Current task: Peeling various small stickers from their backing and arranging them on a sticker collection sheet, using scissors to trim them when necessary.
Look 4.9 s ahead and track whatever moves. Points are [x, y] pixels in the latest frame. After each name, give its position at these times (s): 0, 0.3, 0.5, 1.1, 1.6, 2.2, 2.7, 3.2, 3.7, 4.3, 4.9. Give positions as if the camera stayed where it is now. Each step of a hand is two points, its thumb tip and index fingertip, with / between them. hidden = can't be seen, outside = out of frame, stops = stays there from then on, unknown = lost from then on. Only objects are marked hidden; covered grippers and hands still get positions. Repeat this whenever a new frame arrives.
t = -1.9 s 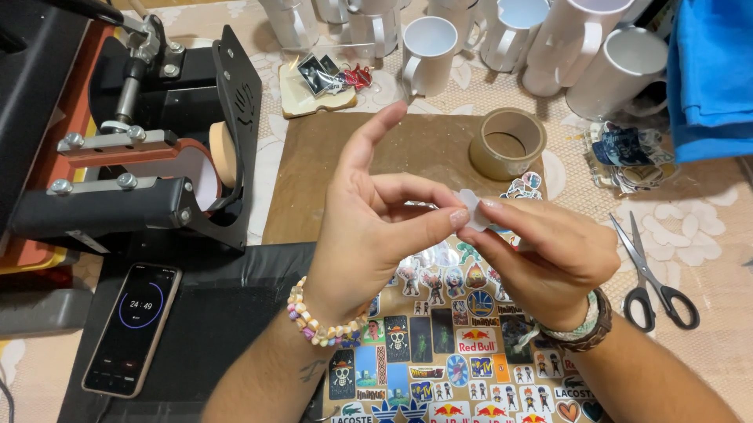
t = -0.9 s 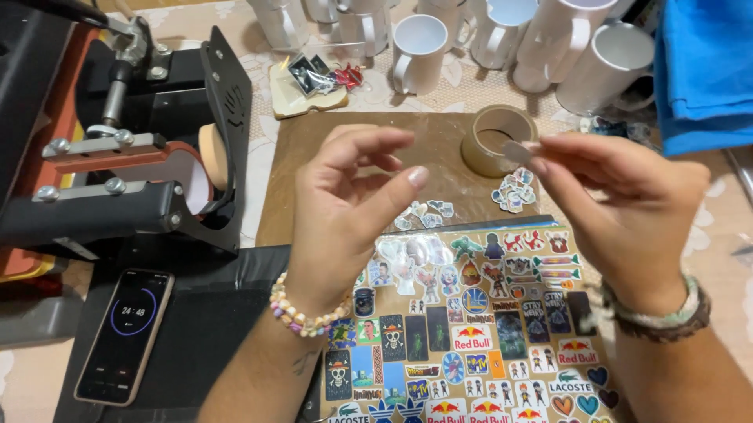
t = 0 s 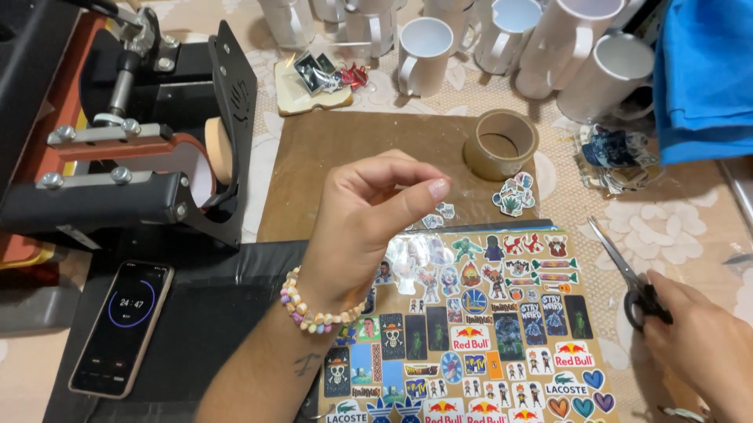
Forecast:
black-handled scissors: [632, 280] [682, 268] [609, 309] [513, 304] [513, 303] [535, 276] [524, 269] [650, 281] [647, 273] stops
strip of clear tape: [453, 188] [452, 188] [484, 205] [490, 228] [491, 228] [414, 100] [402, 82] hidden hidden hidden [437, 105]
left hand: [445, 189]/[444, 185] [440, 192]/[437, 188] [459, 214]/[464, 204] [470, 234]/[479, 222] [474, 236]/[483, 221] [452, 219]/[411, 114] [458, 215]/[390, 93] [449, 202]/[438, 167] [423, 194]/[339, 68] [423, 191]/[343, 66] [480, 242]/[431, 120]
right hand: [655, 323]/[648, 276] [660, 297]/[677, 263] [553, 356]/[578, 334] [465, 343]/[494, 330] [467, 329]/[491, 317] [557, 273]/[552, 255] [532, 279]/[543, 247] [644, 308]/[668, 278] [432, 233]/[423, 216] [435, 214]/[437, 205] [503, 262]/[494, 261]

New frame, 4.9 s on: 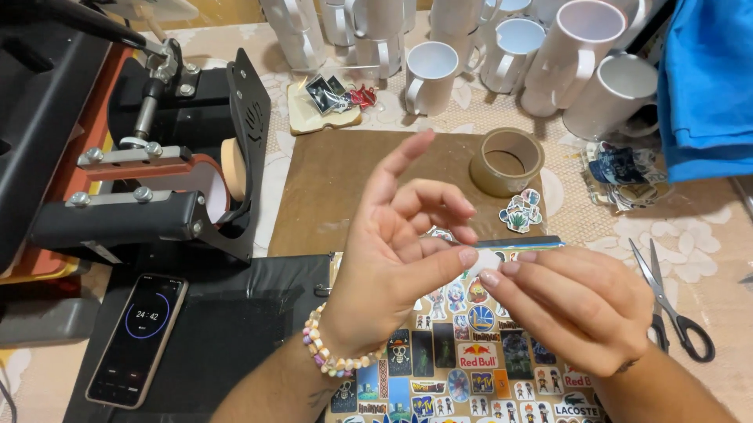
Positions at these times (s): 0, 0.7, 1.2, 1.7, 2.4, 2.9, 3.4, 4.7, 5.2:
small white-backed sticker: [484, 261] [481, 261] [485, 263] [474, 251] [474, 261] [473, 262] [466, 256] [525, 201] hidden
strip of clear tape: [433, 125] [428, 123] [434, 125] hidden hidden hidden hidden hidden [497, 198]
left hand: [476, 255]/[428, 139] [477, 253]/[425, 135] [481, 251]/[432, 137] [465, 242]/[387, 114] [462, 251]/[386, 117] [461, 253]/[385, 116] [461, 247]/[366, 112] [465, 246]/[481, 207] [468, 246]/[488, 205]
right hand: [500, 275]/[491, 274] [490, 235]/[486, 224] [492, 236]/[495, 236] [500, 271]/[508, 283] [480, 274]/[495, 283] [479, 269]/[492, 275] [471, 257]/[494, 256] [525, 209]/[524, 204] [505, 222]/[499, 205]

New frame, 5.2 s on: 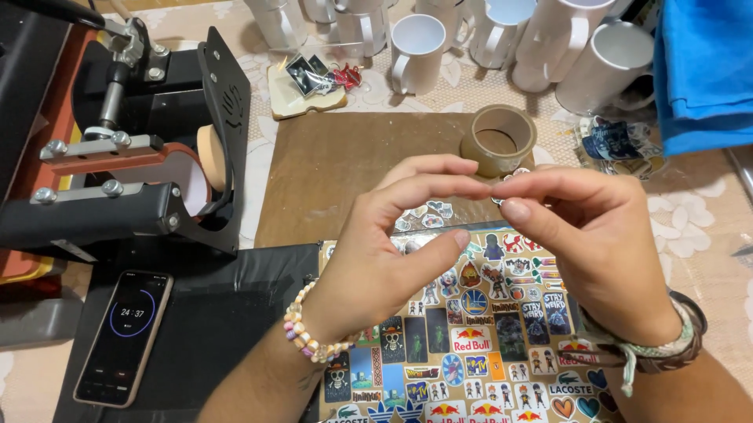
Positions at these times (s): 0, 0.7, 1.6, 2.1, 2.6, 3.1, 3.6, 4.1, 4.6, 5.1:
black-handled scissors: [646, 261] [646, 261] [651, 270] [652, 271] [663, 279] [540, 299] [499, 292] [499, 286] [510, 266] [508, 264]
strip of clear tape: [494, 182] [500, 190] [470, 207] [459, 203] [459, 201] [491, 202] [495, 203] [490, 205] [407, 105] [416, 112]
left hand: [464, 235]/[485, 191] [468, 237]/[486, 195] [463, 210]/[459, 212] [449, 207]/[444, 200] [448, 210]/[440, 202] [448, 220]/[457, 200] [449, 220]/[464, 206] [450, 222]/[465, 207] [426, 197]/[396, 114] [433, 211]/[409, 133]
right hand: [502, 207]/[496, 190] [495, 195]/[506, 206] [530, 220]/[532, 216] [645, 299]/[656, 269] [667, 317]/[676, 303] [500, 352]/[521, 308] [460, 327]/[484, 293] [459, 311]/[485, 291] [509, 266]/[525, 257] [540, 258]/[529, 245]

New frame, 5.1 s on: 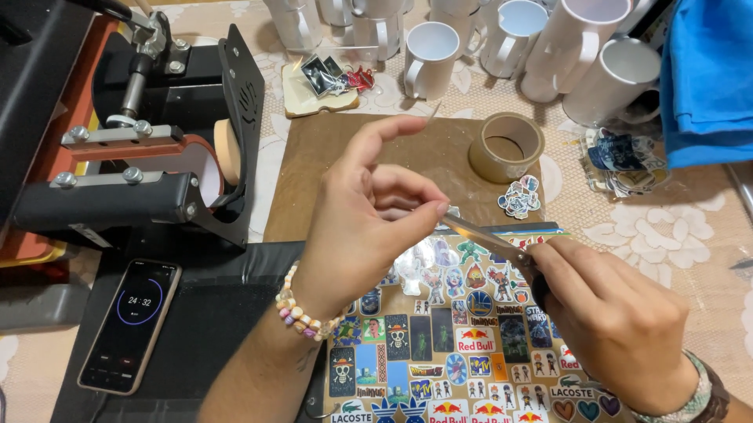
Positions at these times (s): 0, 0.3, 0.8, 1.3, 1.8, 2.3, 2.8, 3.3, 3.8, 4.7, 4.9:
black-handled scissors: [520, 257] [507, 268] [468, 295] stops
small white-backed sticker: hidden hidden hidden hidden [468, 229] [472, 238] [472, 238] [481, 242] [496, 233] [490, 225] [491, 219]
strip of clear tape: [435, 110] [428, 108] [430, 106] [419, 99] [439, 119] [449, 129] [451, 128] [456, 127] [448, 115] [427, 107] [417, 104]
left hand: [447, 206]/[427, 130] [448, 202]/[421, 118] [449, 207]/[422, 114] [443, 200]/[411, 107] [460, 231]/[436, 132] [468, 241]/[446, 143] [468, 239]/[445, 146] [478, 241]/[451, 145] [488, 237]/[444, 133] [482, 231]/[424, 122] [481, 230]/[414, 120]
right hand: [546, 258]/[536, 245] [517, 300]/[518, 267] [484, 284]/[471, 281] [453, 219]/[466, 210] [491, 247]/[479, 238] [488, 258]/[479, 251] [482, 260]/[478, 254] [499, 286]/[494, 279] [482, 246]/[508, 223] [477, 239]/[501, 215] [481, 233]/[502, 210]

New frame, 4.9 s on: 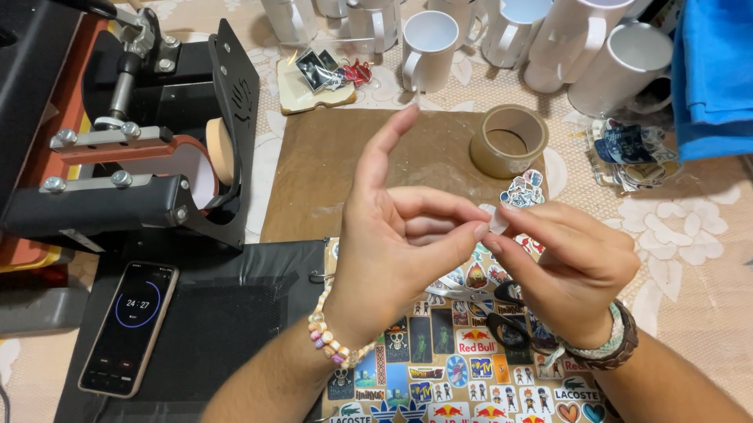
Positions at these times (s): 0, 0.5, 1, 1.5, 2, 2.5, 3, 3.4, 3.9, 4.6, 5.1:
small white-backed sticker: [497, 220] [491, 202] [491, 199] [476, 214] [512, 200] [531, 192] hidden hidden hidden hidden hidden
strip of clear tape: [416, 99] [414, 99] [418, 100] [420, 88] [450, 132] [481, 176] [513, 222] [508, 223] [493, 221] [489, 229] [483, 227]
left hand: [486, 233]/[413, 116] [483, 223]/[413, 119] [489, 227]/[417, 116] [493, 226]/[412, 104] [466, 201]/[431, 118] [470, 207]/[470, 203] [492, 232]/[494, 223] [492, 227]/[500, 221] [476, 220]/[481, 210] [472, 225]/[472, 235] [473, 226]/[466, 224]
right hand: [486, 233]/[508, 209] [494, 217]/[506, 197] [496, 210]/[525, 157] [485, 226]/[526, 147] [500, 215]/[515, 160] [534, 199]/[531, 202] [545, 249]/[539, 218] [516, 232]/[521, 235] [513, 244]/[517, 236] [514, 254]/[501, 226] [503, 326]/[480, 295]

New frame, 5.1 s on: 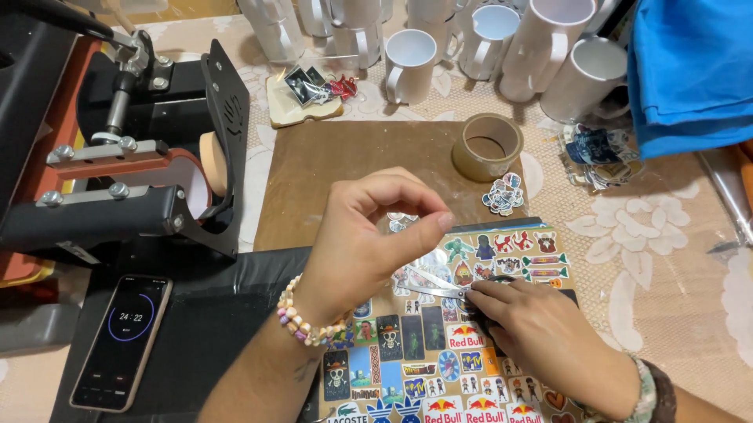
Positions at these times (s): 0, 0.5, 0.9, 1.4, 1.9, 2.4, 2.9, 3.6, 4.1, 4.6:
black-handled scissors: [464, 293] [465, 289] [512, 316] [498, 299] [498, 294] [505, 282] [509, 273] [456, 305] [449, 303] [449, 303]
strip of clear tape: [461, 221] [461, 221] [481, 206] [480, 230] [479, 232] [458, 203] [440, 178] [415, 145] [396, 137] [391, 132]
left hand: [453, 220]/[446, 219] [452, 221]/[445, 223] [452, 226]/[457, 219] [459, 237]/[465, 228] [460, 242]/[465, 230] [436, 214]/[436, 187] [436, 228]/[434, 187] [428, 216]/[403, 157] [417, 209]/[387, 146] [417, 207]/[385, 146]
right hand: [490, 322]/[467, 293] [493, 323]/[469, 277] [472, 356]/[492, 318] [458, 335]/[481, 317] [464, 328]/[489, 319] [512, 291]/[515, 281] [534, 278]/[527, 260] [492, 343]/[463, 306] [426, 232]/[436, 221] [422, 223]/[437, 220]

